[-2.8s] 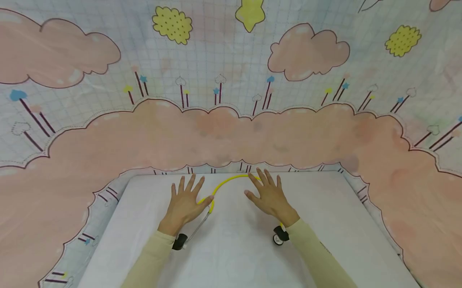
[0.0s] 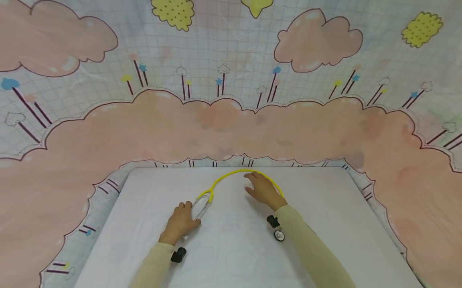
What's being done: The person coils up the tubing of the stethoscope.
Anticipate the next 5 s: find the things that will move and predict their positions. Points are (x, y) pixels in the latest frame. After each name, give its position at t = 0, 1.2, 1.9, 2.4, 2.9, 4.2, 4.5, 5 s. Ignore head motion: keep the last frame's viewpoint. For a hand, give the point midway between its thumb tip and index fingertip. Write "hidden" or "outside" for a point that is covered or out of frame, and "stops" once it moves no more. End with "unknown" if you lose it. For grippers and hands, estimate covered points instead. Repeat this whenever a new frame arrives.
yellow stethoscope: (232, 173) (223, 178) (229, 185) (231, 177) (234, 172) (241, 168) (242, 160) (238, 171)
left hand: (190, 214) (192, 217) (189, 216) (192, 204) (194, 196) (202, 187) (204, 179) (208, 176)
right hand: (240, 182) (222, 179) (228, 182) (232, 179) (236, 174) (256, 174) (250, 174) (239, 188)

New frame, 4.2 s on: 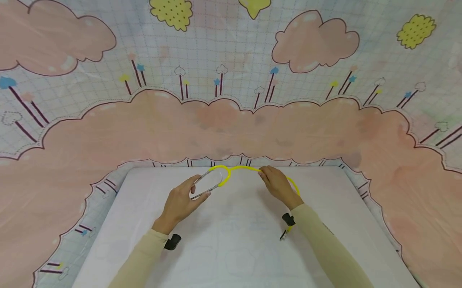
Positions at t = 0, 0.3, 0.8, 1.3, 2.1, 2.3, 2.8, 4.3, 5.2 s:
yellow stethoscope: (239, 167) (240, 159) (237, 170) (233, 178) (234, 202) (234, 207) (239, 213) (242, 189) (229, 167)
left hand: (201, 186) (203, 179) (207, 175) (212, 182) (220, 198) (221, 202) (222, 207) (222, 185) (210, 169)
right hand: (253, 173) (249, 174) (237, 187) (231, 200) (228, 200) (228, 199) (229, 195) (229, 177) (231, 183)

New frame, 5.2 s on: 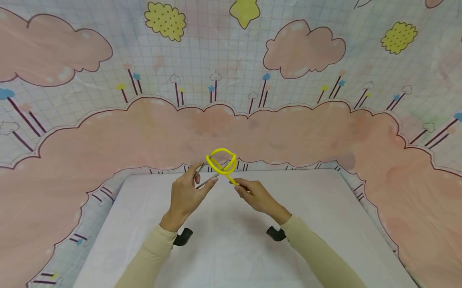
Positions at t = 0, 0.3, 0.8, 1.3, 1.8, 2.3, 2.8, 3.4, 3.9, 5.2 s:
yellow stethoscope: (224, 170) (220, 169) (220, 172) (222, 176) (226, 183) (233, 193) (237, 198) (237, 206) (234, 200) (220, 177)
left hand: (206, 173) (203, 172) (202, 173) (206, 175) (210, 181) (215, 189) (221, 194) (224, 202) (221, 196) (205, 177)
right hand: (227, 186) (228, 194) (235, 199) (234, 205) (237, 203) (241, 194) (240, 183) (234, 183) (227, 185) (232, 201)

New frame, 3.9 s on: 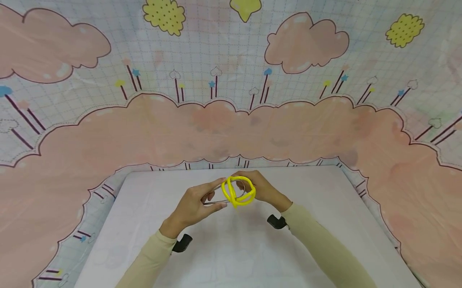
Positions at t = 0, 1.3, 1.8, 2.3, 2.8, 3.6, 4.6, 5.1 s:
yellow stethoscope: (235, 198) (221, 174) (219, 170) (221, 173) (224, 177) (229, 190) (233, 198) (238, 211)
left hand: (222, 194) (205, 174) (204, 171) (206, 172) (209, 176) (215, 187) (223, 198) (226, 209)
right hand: (228, 183) (232, 198) (237, 198) (241, 199) (241, 200) (238, 202) (237, 183) (230, 186)

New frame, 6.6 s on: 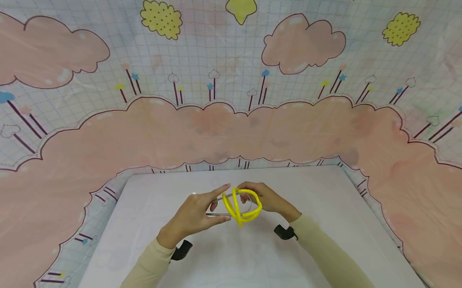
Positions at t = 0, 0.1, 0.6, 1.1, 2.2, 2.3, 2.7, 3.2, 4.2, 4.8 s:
yellow stethoscope: (238, 210) (238, 210) (235, 205) (238, 208) (233, 202) (233, 202) (233, 201) (231, 198) (226, 188) (228, 189)
left hand: (225, 203) (227, 204) (222, 200) (225, 202) (220, 198) (219, 200) (219, 198) (219, 194) (214, 188) (214, 189)
right hand: (234, 195) (232, 197) (232, 198) (237, 191) (234, 213) (234, 214) (234, 211) (238, 208) (239, 198) (241, 192)

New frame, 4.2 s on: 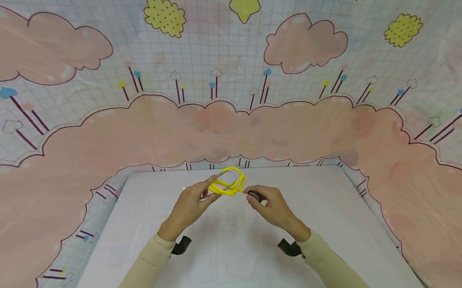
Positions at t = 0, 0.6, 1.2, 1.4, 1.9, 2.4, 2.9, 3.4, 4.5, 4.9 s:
right hand: (240, 196) (242, 190) (241, 186) (240, 186) (238, 185) (240, 183) (241, 184) stops

